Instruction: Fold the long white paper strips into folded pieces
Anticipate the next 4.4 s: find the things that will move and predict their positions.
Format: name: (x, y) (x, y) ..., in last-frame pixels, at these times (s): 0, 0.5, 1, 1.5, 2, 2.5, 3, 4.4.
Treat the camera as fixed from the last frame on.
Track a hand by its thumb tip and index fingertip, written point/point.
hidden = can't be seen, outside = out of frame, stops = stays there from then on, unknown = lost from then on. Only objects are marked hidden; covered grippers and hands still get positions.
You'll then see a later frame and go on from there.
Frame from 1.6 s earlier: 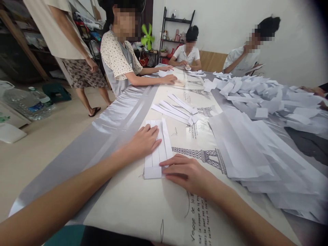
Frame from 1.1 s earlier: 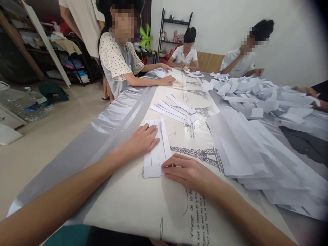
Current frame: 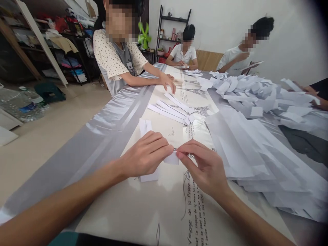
narrow folded white paper strip: (171, 156) (168, 152) (167, 135) (177, 115) (171, 109) stops
left hand: (167, 151)/(171, 156) (167, 148)/(165, 153) (153, 130)/(158, 132) (175, 119)/(173, 123) (175, 116)/(177, 110) (155, 131)/(156, 126) (153, 135)/(157, 131) (152, 136)/(156, 136)
right hand: (180, 154)/(177, 157) (177, 156)/(178, 163) (191, 142)/(185, 141) (195, 137)/(192, 141) (243, 139)/(239, 127) (244, 136)/(243, 131) (238, 137)/(241, 136) (228, 128)/(222, 133)

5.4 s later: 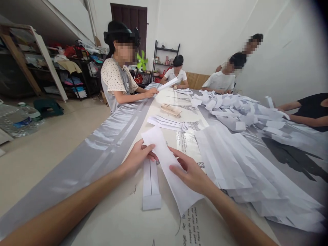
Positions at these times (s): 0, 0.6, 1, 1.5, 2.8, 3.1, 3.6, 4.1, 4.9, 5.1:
long white paper sheet: (171, 169) (174, 174) (172, 168) (173, 166) (179, 163) (178, 167) (176, 165) (177, 187) stops
left hand: (158, 145)/(157, 143) (160, 148)/(160, 151) (160, 145)/(161, 146) (158, 145)/(160, 144) (153, 143)/(156, 140) (166, 168)/(165, 164) (162, 165)/(163, 155) (165, 172)/(166, 168) (158, 160)/(158, 157) (159, 160)/(158, 156)
right hand: (172, 166)/(168, 148) (173, 159)/(168, 159) (175, 158)/(169, 145) (179, 158)/(174, 147) (185, 164)/(177, 157) (184, 167)/(180, 158) (189, 173)/(181, 156) (167, 177)/(163, 154) (164, 178)/(158, 157) (164, 178)/(159, 158)

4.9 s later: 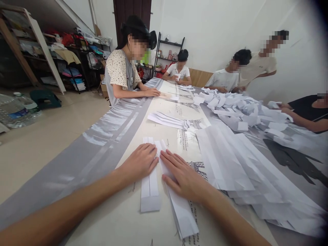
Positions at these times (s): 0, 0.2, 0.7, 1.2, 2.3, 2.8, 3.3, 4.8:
left hand: (158, 158)/(158, 155) (159, 158)/(158, 154) (157, 158)/(157, 152) (158, 158)/(158, 151) (155, 146)/(154, 144) (155, 145)/(154, 144) (155, 145)/(154, 145) (167, 165)/(165, 155)
right hand: (164, 177)/(159, 155) (164, 177)/(159, 156) (164, 177)/(158, 156) (164, 176)/(158, 156) (165, 180)/(157, 159) (165, 181)/(156, 159) (164, 180)/(158, 160) (175, 214)/(167, 187)

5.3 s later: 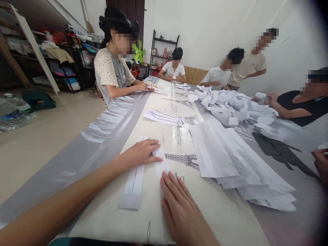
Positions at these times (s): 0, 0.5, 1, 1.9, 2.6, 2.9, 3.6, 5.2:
long white paper sheet: (165, 175) (164, 175) (164, 175) (166, 183) (166, 182) (166, 181) (167, 178) (166, 178)
left hand: (162, 160)/(161, 149) (161, 160)/(161, 148) (163, 163)/(165, 148) (168, 164)/(163, 145) (167, 156)/(163, 146) (165, 153)/(163, 144) (160, 146)/(158, 145) (158, 157)/(162, 148)
right hand: (168, 199)/(159, 179) (169, 201)/(158, 181) (168, 201)/(158, 182) (175, 184)/(166, 177) (186, 223)/(174, 206) unknown

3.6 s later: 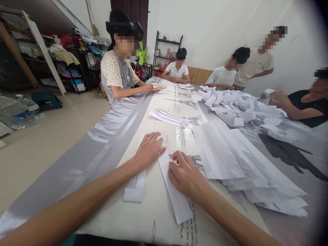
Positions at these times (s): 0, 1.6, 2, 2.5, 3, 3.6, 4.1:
long white paper sheet: (171, 178) (171, 178) (173, 174) (177, 156) (176, 158) (187, 173) (189, 181)
left hand: (164, 146)/(162, 145) (162, 157)/(166, 149) (164, 160)/(166, 150) (158, 154)/(153, 157) (178, 176)/(178, 176) (164, 159)/(165, 148) (163, 163)/(166, 153)
right hand: (173, 168)/(172, 172) (179, 214)/(181, 209) (193, 193)/(189, 201) (200, 146)/(197, 151) (177, 147)/(176, 139) (176, 162)/(172, 145) (172, 166)/(165, 152)

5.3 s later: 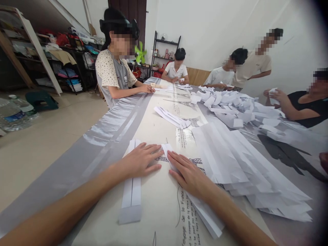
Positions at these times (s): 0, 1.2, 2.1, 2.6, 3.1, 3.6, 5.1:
long white paper sheet: (189, 187) (190, 188) (177, 184) (178, 185) (174, 181) stops
left hand: (161, 165)/(165, 154) (167, 165)/(168, 155) (164, 158)/(157, 155) (164, 163)/(162, 151) (169, 168)/(162, 151) (169, 167)/(163, 151) (175, 172)/(163, 152)
right hand: (172, 171)/(165, 154) (171, 170)/(166, 154) (168, 178)/(162, 166) (169, 181)/(162, 167) (180, 198)/(172, 176) (184, 213)/(175, 188) (186, 204)/(188, 201)

